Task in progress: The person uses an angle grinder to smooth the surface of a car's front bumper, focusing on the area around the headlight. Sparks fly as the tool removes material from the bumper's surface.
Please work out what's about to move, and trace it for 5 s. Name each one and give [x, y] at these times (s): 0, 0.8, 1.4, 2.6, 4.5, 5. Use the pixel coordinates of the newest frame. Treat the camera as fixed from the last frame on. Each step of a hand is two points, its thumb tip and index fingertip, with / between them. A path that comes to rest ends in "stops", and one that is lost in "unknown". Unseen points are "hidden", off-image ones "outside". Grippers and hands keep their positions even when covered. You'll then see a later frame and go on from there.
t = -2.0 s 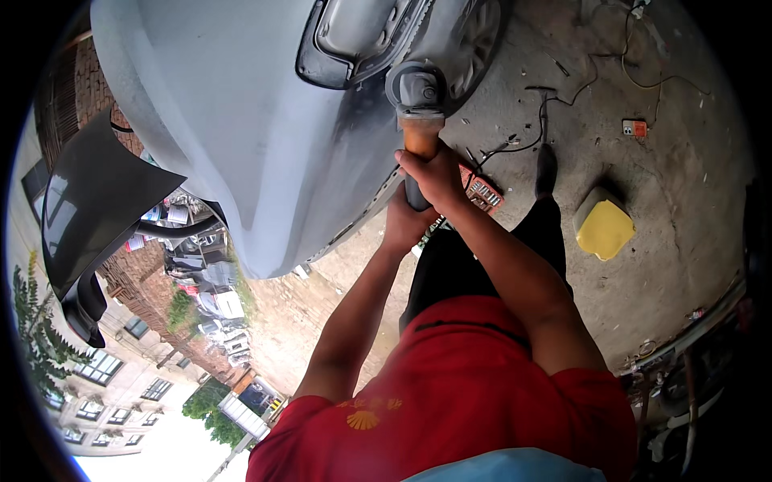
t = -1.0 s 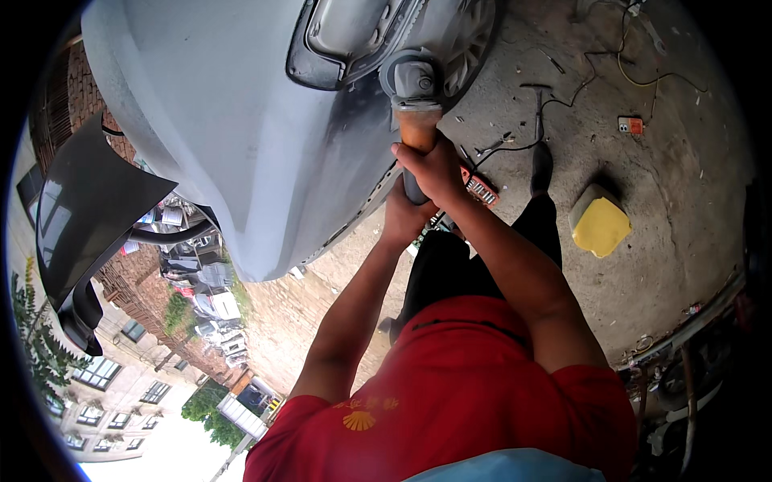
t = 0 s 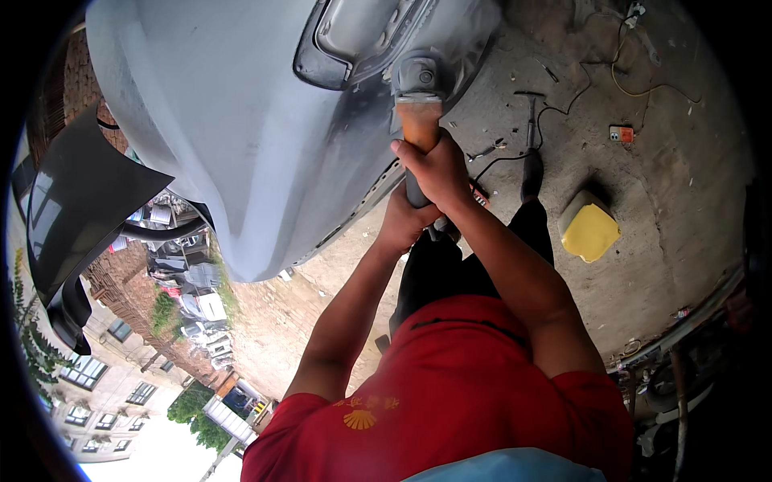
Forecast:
orange and grey angle grinder: [419, 122] [449, 76] [414, 137] [407, 146] [390, 154] [392, 147]
left hand: [445, 206]/[437, 188] [470, 165]/[467, 153] [435, 220]/[427, 201] [429, 215]/[404, 198] [417, 221]/[396, 201] [418, 218]/[399, 196]
right hand: [395, 144]/[413, 145] [419, 91]/[435, 105] [389, 164]/[401, 162] [385, 169]/[390, 167] [369, 176]/[377, 175] [372, 169]/[382, 168]

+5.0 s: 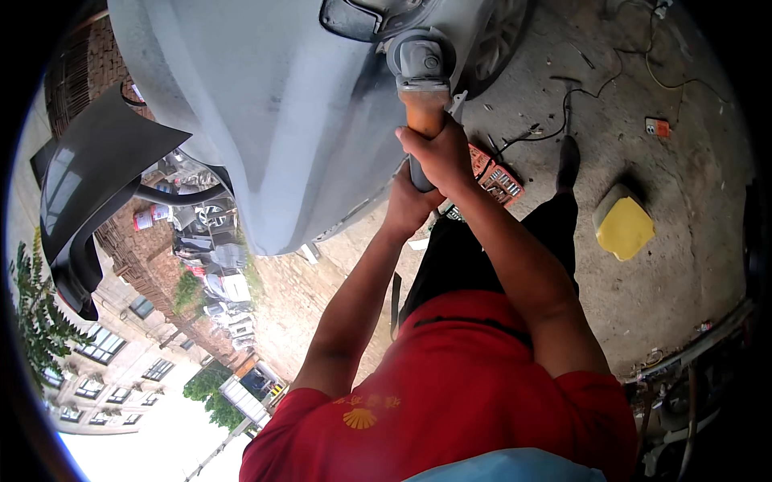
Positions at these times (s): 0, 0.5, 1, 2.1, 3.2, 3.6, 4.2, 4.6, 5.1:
orange and grey angle grinder: [425, 111] [429, 109] [430, 107] [435, 102] [445, 102] [441, 102] [445, 102] [432, 111] [434, 121]
left hand: [451, 188]/[431, 166] [456, 185]/[439, 164] [460, 182]/[439, 160] [467, 179]/[442, 155] [471, 180]/[450, 157] [472, 180]/[449, 157] [470, 182]/[445, 160] [463, 197]/[440, 176] [458, 195]/[437, 174]
right hand: [402, 131]/[413, 132] [405, 128]/[418, 126] [405, 127]/[420, 123] [412, 122]/[427, 120] [419, 120]/[433, 121] [421, 120]/[433, 121] [418, 120]/[428, 123] [407, 134]/[415, 135] [406, 142]/[418, 135]

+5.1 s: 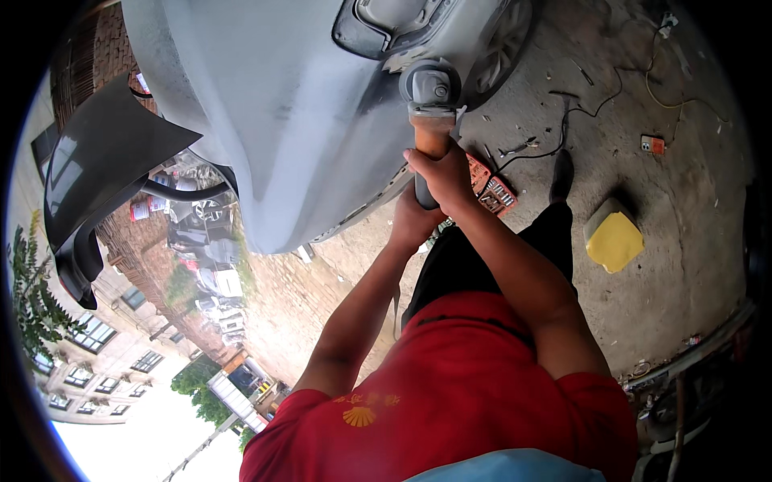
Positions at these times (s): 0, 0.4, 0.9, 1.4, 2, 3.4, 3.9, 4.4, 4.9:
orange and grey angle grinder: [432, 134] [431, 128] [418, 134] [430, 126] [420, 138] [413, 132] stops
left hand: [451, 204]/[432, 184] [450, 200]/[430, 179] [447, 202]/[428, 180] [448, 197]/[430, 174] [441, 206]/[420, 185] [438, 201]/[414, 181] stops
right hand: [404, 153]/[416, 146] [403, 148]/[416, 141] [397, 152]/[413, 140] [403, 144]/[418, 135] [394, 155]/[407, 148] [391, 150]/[399, 149] [390, 152]/[396, 152] [391, 150]/[398, 151] [393, 147]/[401, 146]

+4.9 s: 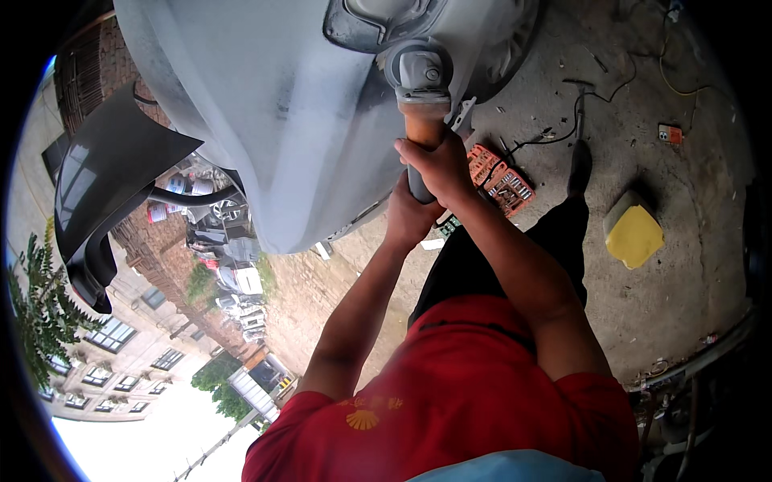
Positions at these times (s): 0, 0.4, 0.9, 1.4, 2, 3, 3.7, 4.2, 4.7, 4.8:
orange and grey angle grinder: [423, 123] [428, 117] [434, 109] [434, 120] [423, 136] [415, 129] [417, 126] [409, 131] stops
left hand: [451, 196]/[425, 174] [458, 192]/[435, 169] [463, 189]/[441, 163] [458, 198]/[438, 175] [448, 207]/[424, 184] [441, 202]/[418, 177] [439, 198]/[416, 174] [434, 204]/[412, 178] stops
right hand: [400, 142]/[409, 141] [400, 138]/[417, 130] [408, 132]/[424, 127] [407, 142]/[418, 142] [396, 153]/[407, 151] [391, 148]/[401, 148] [390, 142]/[399, 141] [386, 151]/[395, 151] [383, 153]/[400, 141] [383, 153]/[400, 140]

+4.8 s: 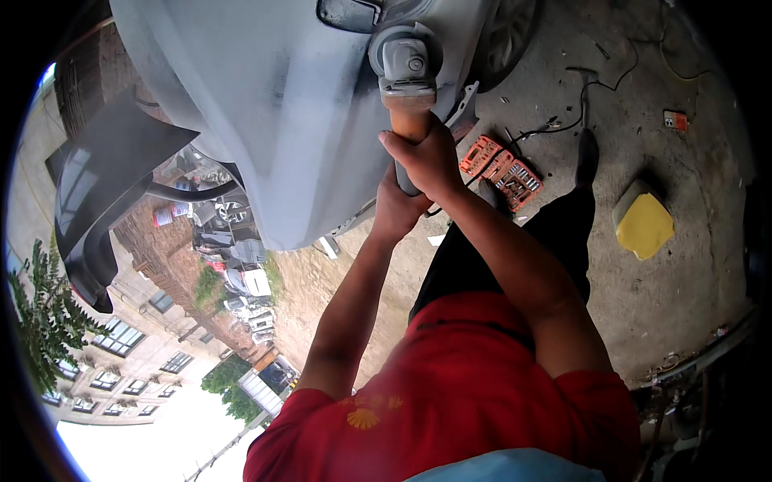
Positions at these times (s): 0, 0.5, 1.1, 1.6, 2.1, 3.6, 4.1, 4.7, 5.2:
orange and grey angle grinder: [409, 118] [408, 120] [414, 108] [439, 106] [438, 105] [453, 106] [445, 101] [459, 99] [468, 102]
left hand: [440, 193]/[419, 168] [440, 193]/[421, 165] [443, 185]/[425, 161] [458, 185]/[443, 162] [471, 178]/[450, 156] [469, 180]/[448, 160] [475, 174]/[454, 153] [488, 167]/[468, 147] [494, 173]/[469, 156]
right hand: [384, 138]/[402, 127] [385, 138]/[407, 126] [393, 127]/[411, 122] [405, 125]/[420, 123] [412, 123]/[425, 122] [421, 120]/[431, 121] [420, 116]/[432, 119] [436, 111]/[450, 109] [442, 115]/[450, 119]

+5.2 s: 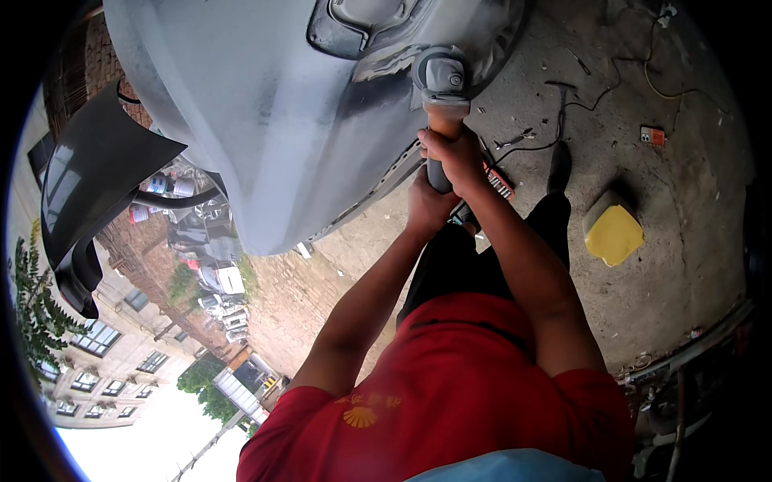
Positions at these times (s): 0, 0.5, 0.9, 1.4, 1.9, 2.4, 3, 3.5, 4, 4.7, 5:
orange and grey angle grinder: [445, 122] [434, 118] [426, 123] [428, 139] [428, 124] [436, 136] [442, 134] [430, 132] [441, 128] [436, 128] [439, 123]
left hand: [465, 189]/[443, 171] [443, 197]/[424, 181] [443, 201]/[420, 187] [447, 209]/[424, 192] [444, 201]/[422, 185] [451, 201]/[431, 180] [454, 200]/[436, 180] [449, 206]/[429, 183] [459, 199]/[440, 181] [465, 194]/[444, 173] [468, 194]/[452, 175]
right hand: [419, 135]/[426, 137] [408, 134]/[412, 134] [400, 148]/[404, 149] [404, 154]/[408, 155] [402, 147]/[406, 149] [411, 150]/[417, 152] [418, 148]/[422, 151] [409, 153]/[414, 158] [418, 146]/[423, 149] [415, 147]/[433, 136] [417, 145]/[435, 139]

